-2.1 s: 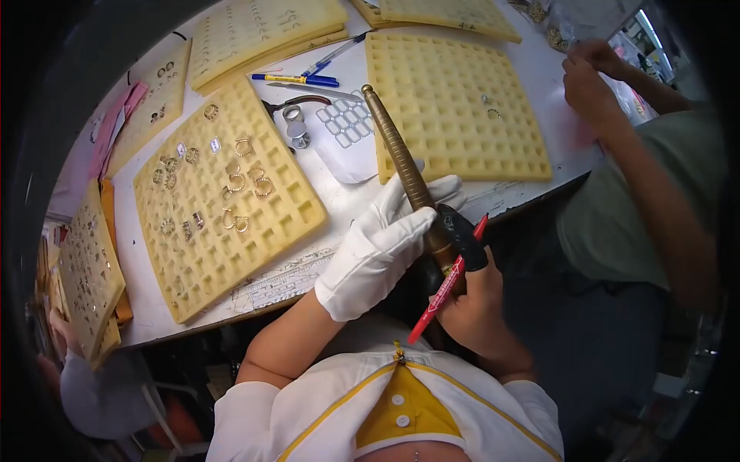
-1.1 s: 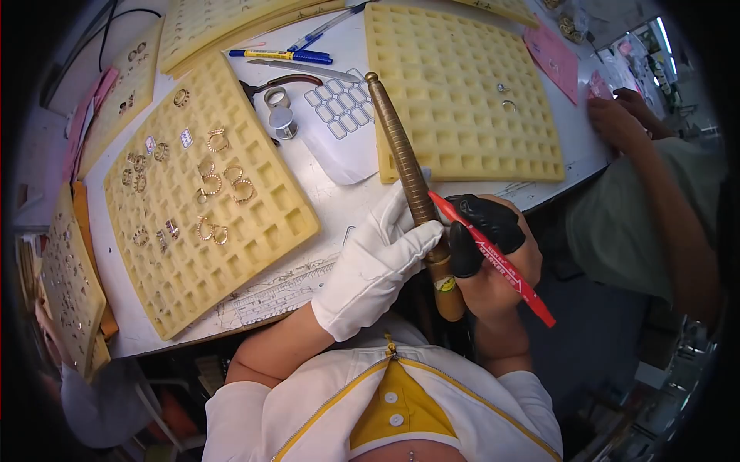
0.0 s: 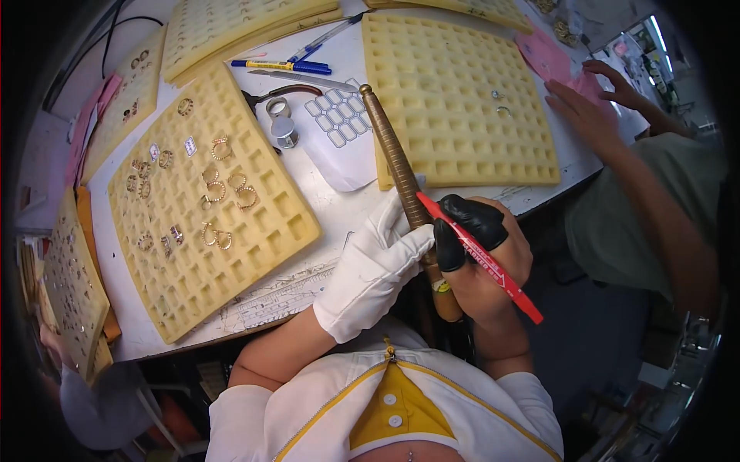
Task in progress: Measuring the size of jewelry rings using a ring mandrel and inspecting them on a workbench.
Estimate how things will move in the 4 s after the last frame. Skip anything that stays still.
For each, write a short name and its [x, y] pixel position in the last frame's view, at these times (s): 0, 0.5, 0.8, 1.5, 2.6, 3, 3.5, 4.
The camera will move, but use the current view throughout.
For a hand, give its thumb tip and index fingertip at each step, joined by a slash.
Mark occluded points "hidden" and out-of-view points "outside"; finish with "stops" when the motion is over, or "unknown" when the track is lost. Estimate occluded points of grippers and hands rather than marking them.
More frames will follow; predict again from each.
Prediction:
brass ring mandrel with wooden handle: [414, 204] [411, 204] [415, 205] [377, 192] [412, 108] [424, 84] [412, 84] [405, 83]
red marker pen: [481, 256] [486, 256] [506, 258] [433, 257] [455, 176] [456, 130] [451, 135] [447, 135]
left hand: [436, 229]/[419, 184] [430, 222]/[420, 182] [430, 225]/[423, 176] [401, 240]/[385, 174] [133, 315]/[121, 298] stops
right hand: [436, 227]/[457, 207] [441, 231]/[460, 206] [468, 237]/[482, 212] [409, 276]/[427, 265] [434, 183]/[450, 157] [435, 139]/[452, 134] [439, 146]/[449, 99] [437, 148]/[445, 99]

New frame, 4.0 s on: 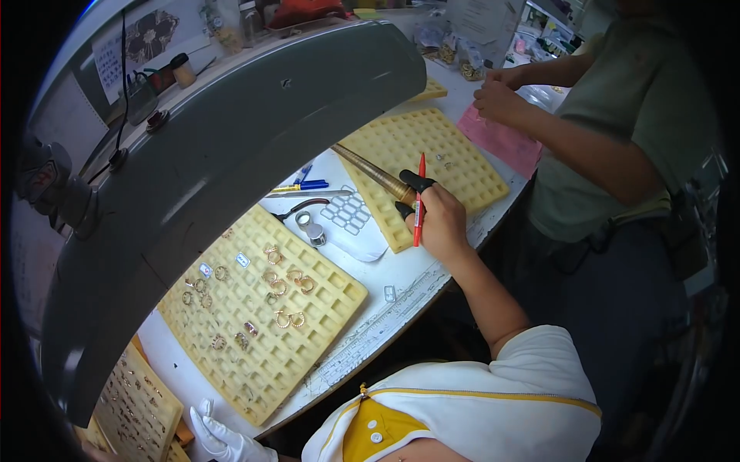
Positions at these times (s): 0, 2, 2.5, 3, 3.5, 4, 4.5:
brass ring mandrel with wooden handle: [379, 176] [433, 143] [387, 176] [386, 175] [405, 161] [414, 155] [549, 81]
red marker pen: [420, 200] [454, 187] [419, 204] [420, 203] [436, 193] [442, 189] [462, 177]
right hand: [416, 212]/[409, 177] [430, 182]/[443, 154] [407, 212]/[409, 178] [413, 212]/[410, 177] [415, 197]/[429, 168] [421, 194]/[436, 165] [437, 178]/[458, 148]

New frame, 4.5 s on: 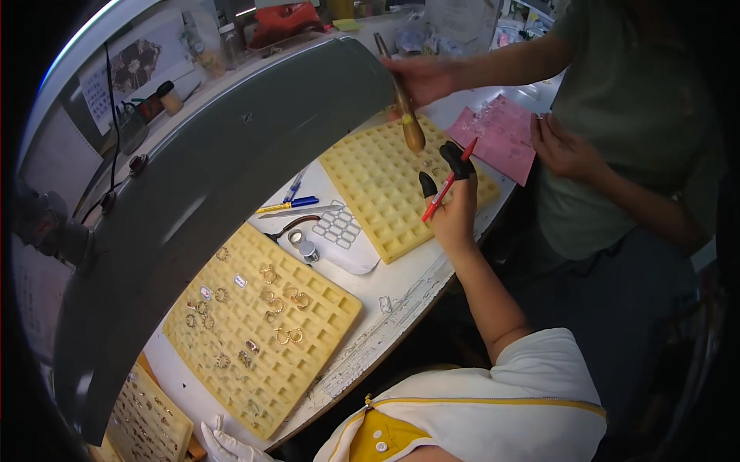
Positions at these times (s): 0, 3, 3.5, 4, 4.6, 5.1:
red marker pen: [450, 180] [407, 217] stops
right hand: [424, 183]/[442, 151] [403, 220]/[390, 200] stops

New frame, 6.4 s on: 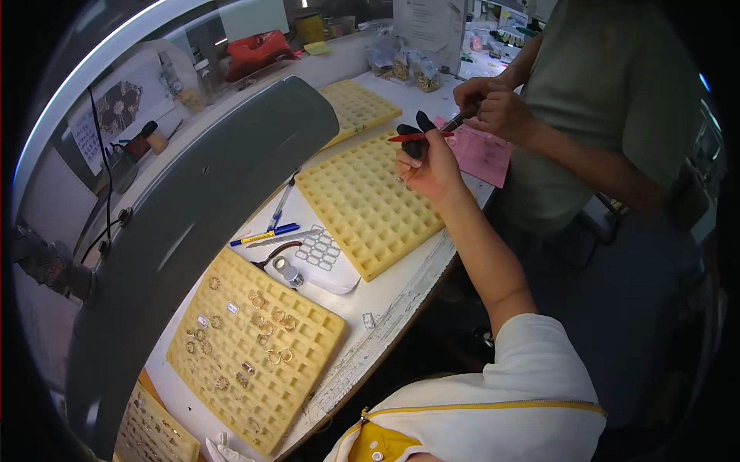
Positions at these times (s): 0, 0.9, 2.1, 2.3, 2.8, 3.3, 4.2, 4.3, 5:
brass ring mandrel with wooden handle: [460, 118] [460, 118] [466, 109] [426, 104] [251, 296] [190, 326] [203, 359] [203, 359] [206, 352]
red marker pen: [420, 136] [397, 305] [433, 271] [436, 266] [321, 246] [302, 278] [295, 309] stops
silver ring: hidden [450, 129] [451, 120] [381, 133] [267, 304] [259, 318] [247, 342] [247, 343] [242, 338]
left hand: outside [204, 444]/[195, 445] [444, 134]/[430, 137] [375, 154]/[364, 155] [256, 334]/[241, 313] [201, 355]/[191, 337] [254, 353]/[240, 334] [253, 353]/[239, 335] [247, 348]/[238, 331]
right hand: [421, 115]/[402, 130] [389, 307]/[397, 293] [403, 281]/[399, 262] [407, 274]/[409, 256] [333, 262]/[333, 252] [296, 286]/[272, 272] [296, 329]/[259, 310] [298, 328]/[258, 309] [308, 325]/[308, 316]

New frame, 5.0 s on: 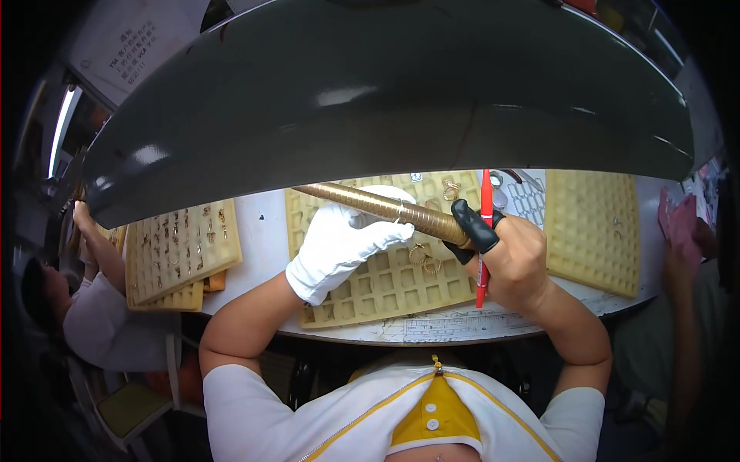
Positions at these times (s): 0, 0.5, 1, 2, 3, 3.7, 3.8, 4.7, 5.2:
brass ring mandrel with wooden handle: [395, 210] [399, 207] [393, 205] [396, 209] [381, 217] [398, 215] [401, 215] [397, 215] [394, 217]
red marker pen: [484, 237] [483, 235] [474, 240] [477, 241] [459, 245] [478, 248] stops
silver ring: [399, 211] [399, 207] [390, 204] [395, 209] [372, 213] [396, 214] [397, 214] [390, 210] [394, 215]
left hand: [409, 231]/[404, 202] [405, 227]/[405, 194] [404, 219]/[408, 198] [407, 240]/[408, 186] [380, 233]/[372, 193] [398, 235]/[402, 202] [400, 234]/[403, 201] [397, 226]/[401, 199] [403, 239]/[409, 203]
right hand: [471, 257]/[487, 255] [468, 257]/[471, 237] [462, 267]/[473, 262] [458, 257]/[454, 220] [450, 268]/[466, 260] [449, 271]/[446, 222] [447, 272]/[446, 223] [457, 266]/[454, 220] [450, 270]/[449, 223]

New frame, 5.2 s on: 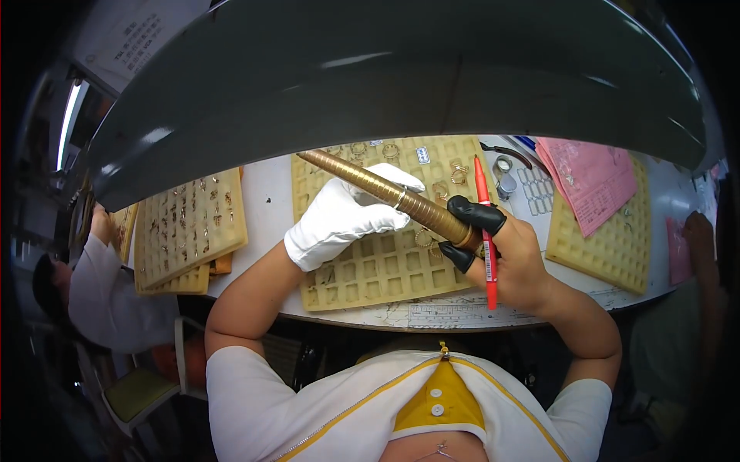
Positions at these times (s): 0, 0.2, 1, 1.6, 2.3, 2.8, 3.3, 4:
brass ring mandrel with wooden handle: [400, 199] [401, 201] [424, 186] [591, 202] [620, 259] [636, 207] [691, 204] hidden
red marker pen: [487, 232] [487, 233] [496, 221] [596, 251] [601, 304] [604, 313] [659, 280] [684, 300]
silver ring: [400, 198] [401, 200] [408, 178] [564, 177] [596, 232] hidden hidden hidden
left hand: [409, 222]/[416, 185] [409, 224]/[416, 186] [401, 211]/[402, 166] [455, 238]/[481, 185] [543, 233]/[596, 213] [536, 304]/[579, 293] [406, 312]/[447, 295] [347, 181]/[348, 148]
right hand: [458, 255]/[456, 206] [459, 257]/[457, 208] [459, 245]/[463, 192] [577, 256]/[595, 246] [583, 298]/[612, 282] [599, 300]/[615, 289] [653, 265]/[666, 256] [681, 262]/[687, 237]

